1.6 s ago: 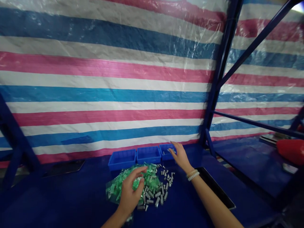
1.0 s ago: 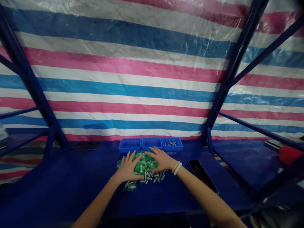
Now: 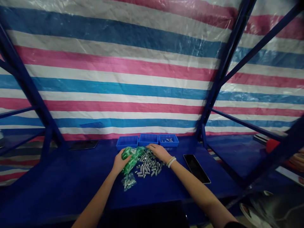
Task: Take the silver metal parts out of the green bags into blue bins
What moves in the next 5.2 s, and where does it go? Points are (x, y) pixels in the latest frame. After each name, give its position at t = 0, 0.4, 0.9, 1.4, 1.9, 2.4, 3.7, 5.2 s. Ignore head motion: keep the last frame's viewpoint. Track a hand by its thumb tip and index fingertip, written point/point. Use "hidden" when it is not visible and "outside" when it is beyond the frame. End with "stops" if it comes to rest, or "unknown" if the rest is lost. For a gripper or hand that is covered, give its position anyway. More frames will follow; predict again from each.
large bunch of green plastic bags: (131, 158) (127, 160) (124, 160) (125, 166) (126, 166) (126, 163) (122, 161) (122, 161)
left hand: (131, 155)/(128, 150) (128, 152)/(125, 147) (123, 150)/(122, 150) (126, 157)/(124, 148) (128, 154)/(125, 149) (130, 179)/(131, 160) (134, 155)/(140, 156) (142, 151)/(146, 149)
right hand: (152, 151)/(146, 147) (170, 148)/(163, 139) (154, 154)/(146, 147) (150, 149)/(145, 147) (165, 162)/(161, 159) (137, 158)/(134, 152) (157, 148)/(153, 149) (154, 152)/(154, 152)

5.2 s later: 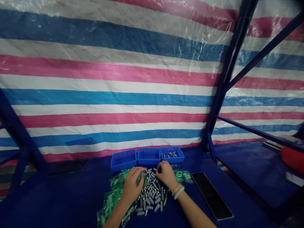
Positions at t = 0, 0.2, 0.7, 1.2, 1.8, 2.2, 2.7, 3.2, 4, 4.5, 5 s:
silver metal part: (156, 170) (151, 169) (150, 171) (162, 156) hidden hidden hidden hidden hidden hidden hidden
silver metal part: hidden hidden hidden hidden hidden (151, 168) (150, 175) (158, 162) hidden hidden hidden
left hand: (143, 175)/(147, 171) (146, 176)/(148, 168) (145, 175)/(146, 172) (144, 174)/(145, 171) (138, 171)/(138, 167) (143, 175)/(144, 169) (148, 182)/(150, 176) (144, 180)/(149, 172) (137, 174)/(138, 168) (147, 177)/(148, 171) (147, 178)/(148, 175)
right hand: (157, 171)/(157, 171) (154, 172)/(153, 171) (150, 174)/(152, 172) (163, 157)/(161, 155) (153, 169)/(150, 171) (155, 171)/(152, 169) (151, 177)/(150, 175) (159, 164)/(157, 160) (150, 169)/(145, 170) (151, 176)/(149, 174) (150, 178)/(151, 175)

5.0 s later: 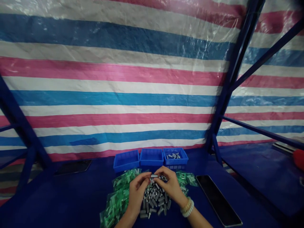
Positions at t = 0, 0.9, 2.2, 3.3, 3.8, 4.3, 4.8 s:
silver metal part: hidden hidden hidden hidden (157, 175) (155, 173) (172, 154)
left hand: (149, 179)/(151, 176) (145, 177)/(146, 172) (150, 182)/(152, 176) (147, 178)/(147, 173) (154, 186)/(156, 176) (151, 185)/(155, 174) (136, 165)/(138, 154)
right hand: (153, 179)/(154, 176) (163, 170)/(159, 170) (154, 178)/(156, 175) (163, 181)/(161, 180) (156, 177)/(155, 176) (155, 176)/(157, 174) (173, 153)/(171, 152)

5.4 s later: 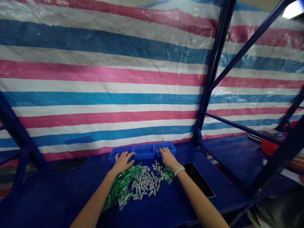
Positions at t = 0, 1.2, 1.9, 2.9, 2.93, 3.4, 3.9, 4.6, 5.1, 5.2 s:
silver metal part: hidden hidden hidden hidden hidden hidden (147, 165) (149, 164) (160, 149) hidden
left hand: (134, 160)/(136, 154) (140, 169)/(145, 163) (142, 175)/(144, 168) (133, 167)/(130, 157) (133, 166)/(130, 157) (135, 167)/(134, 160) (144, 175)/(146, 166) (141, 182)/(148, 168) (134, 170)/(139, 162) (138, 173)/(142, 165)
right hand: (164, 155)/(159, 152) (151, 168)/(149, 167) (144, 170)/(146, 168) (149, 161)/(147, 160) (148, 164)/(145, 163) (149, 168)/(149, 167) (148, 166)/(146, 165) (146, 168)/(148, 165) (160, 149)/(157, 146) (156, 156)/(152, 155)

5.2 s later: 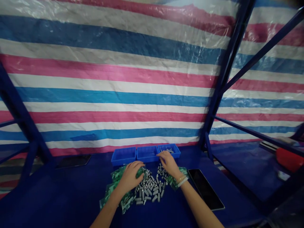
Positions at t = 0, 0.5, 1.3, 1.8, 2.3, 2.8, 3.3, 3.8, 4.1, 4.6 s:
left hand: (142, 174)/(146, 167) (143, 177)/(145, 172) (140, 171)/(145, 165) (141, 174)/(144, 165) (140, 175)/(144, 169) (140, 169)/(144, 166) (146, 171)/(147, 166) (150, 173)/(150, 170) (148, 174)/(151, 170) (131, 159)/(136, 152)
right hand: (161, 157)/(156, 156) (152, 173)/(150, 171) (153, 174)/(149, 171) (151, 171)/(144, 168) (152, 172)/(144, 172) (154, 175)/(153, 174) (153, 171)/(151, 169) (150, 172)/(151, 170) (150, 171)/(151, 167) (171, 153)/(167, 148)

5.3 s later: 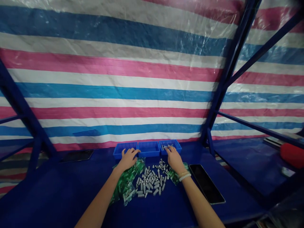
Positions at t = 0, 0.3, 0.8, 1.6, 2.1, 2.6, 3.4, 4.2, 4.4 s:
left hand: (134, 157)/(141, 152) (136, 156)/(142, 148) (136, 156)/(141, 151) (151, 168)/(152, 162) (146, 169)/(151, 162) (137, 175)/(140, 176) (151, 164)/(154, 163) (154, 169)/(156, 165) (151, 167)/(154, 163)
right hand: (169, 155)/(163, 148) (150, 168)/(146, 171) (143, 173)/(145, 173) (154, 166)/(152, 164) (152, 162)/(154, 159) (162, 153)/(159, 149) (154, 166)/(152, 160) (155, 165)/(158, 163) (156, 163)/(158, 160)

